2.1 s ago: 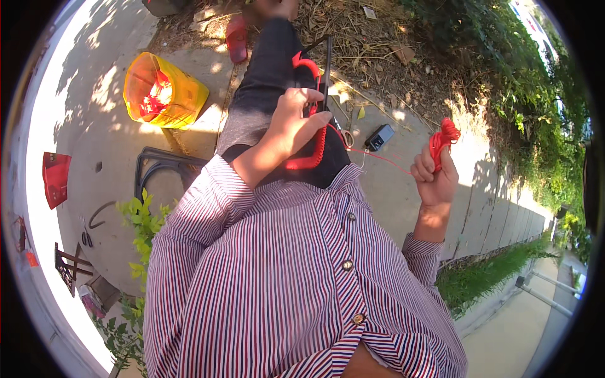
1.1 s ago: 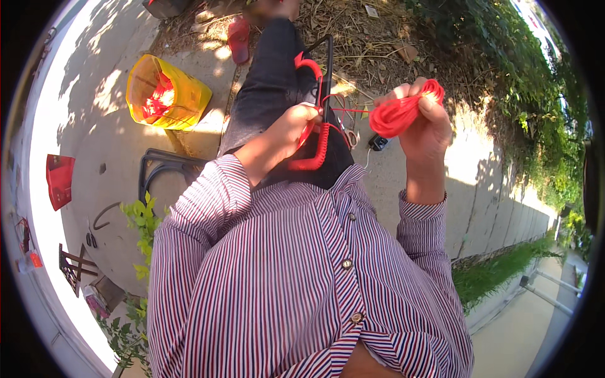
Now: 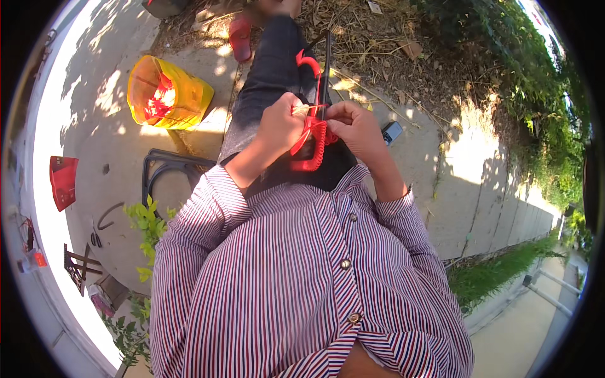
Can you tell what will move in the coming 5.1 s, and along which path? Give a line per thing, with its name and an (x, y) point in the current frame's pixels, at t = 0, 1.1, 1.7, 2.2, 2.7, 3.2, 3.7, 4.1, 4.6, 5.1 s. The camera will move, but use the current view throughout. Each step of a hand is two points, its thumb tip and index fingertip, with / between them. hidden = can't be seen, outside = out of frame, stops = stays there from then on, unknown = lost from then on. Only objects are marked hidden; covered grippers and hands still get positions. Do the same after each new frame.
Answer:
bundle of red cord: (315, 127) (371, 146) (335, 115) (422, 215) (360, 134) (338, 104) (567, 211) (400, 140) (302, 119) (344, 106)
left hand: (308, 108)/(302, 115) (356, 158)/(360, 127) (309, 122)/(312, 116) (318, 116)/(319, 113) (296, 97)/(291, 99) (321, 83)/(325, 103) (319, 111)/(321, 109) (335, 132)/(340, 114) (299, 112)/(308, 107) (300, 109)/(303, 98)
right hand: (327, 129)/(327, 118) (375, 139)/(352, 139) (336, 122)/(339, 113) (476, 227)/(445, 179) (361, 143)/(363, 126) (342, 112)/(343, 93) (558, 209)/(547, 202) (411, 145)/(394, 147) (355, 110)/(346, 104) (353, 108)/(355, 108)

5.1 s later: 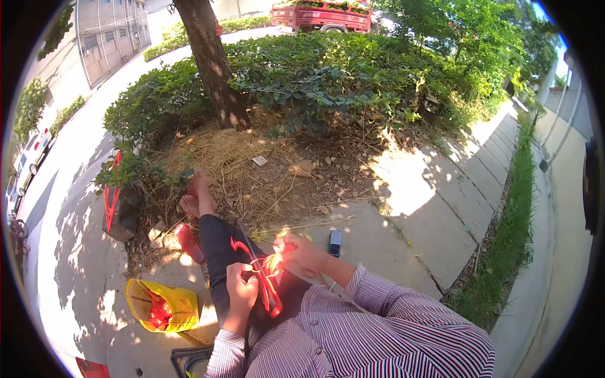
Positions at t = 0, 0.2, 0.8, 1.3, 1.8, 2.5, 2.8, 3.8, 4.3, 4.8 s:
bundle of red cord: (277, 258) (327, 224) (295, 247) (296, 249) (279, 277) (366, 200) (362, 207) (239, 271) (272, 271) (296, 275)
left hand: (254, 278)/(251, 270) (258, 279)/(261, 270) (270, 273)/(273, 264) (266, 272)/(261, 259) (264, 279)/(265, 288) (264, 270)/(263, 272) (244, 262)/(240, 259) (243, 271)/(242, 260) (263, 278)/(256, 270) (268, 271)/(269, 272)
right hand: (283, 256)/(286, 254) (329, 221)/(325, 211) (283, 258)/(284, 255) (293, 267)/(290, 257) (281, 283)/(277, 279) (373, 196)/(363, 210) (367, 204)/(359, 216) (286, 249)/(277, 255) (280, 271)/(281, 269) (305, 262)/(282, 256)

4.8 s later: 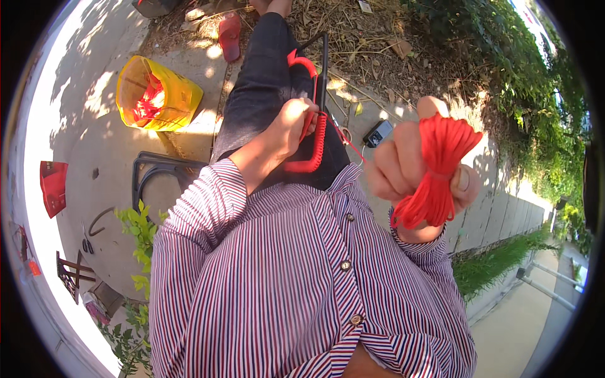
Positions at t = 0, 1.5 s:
bundle of red cord: (438, 172) (447, 131)
left hand: (316, 112)/(316, 113) (315, 98)/(317, 104)
right hand: (469, 171)/(437, 131) (468, 115)/(448, 106)

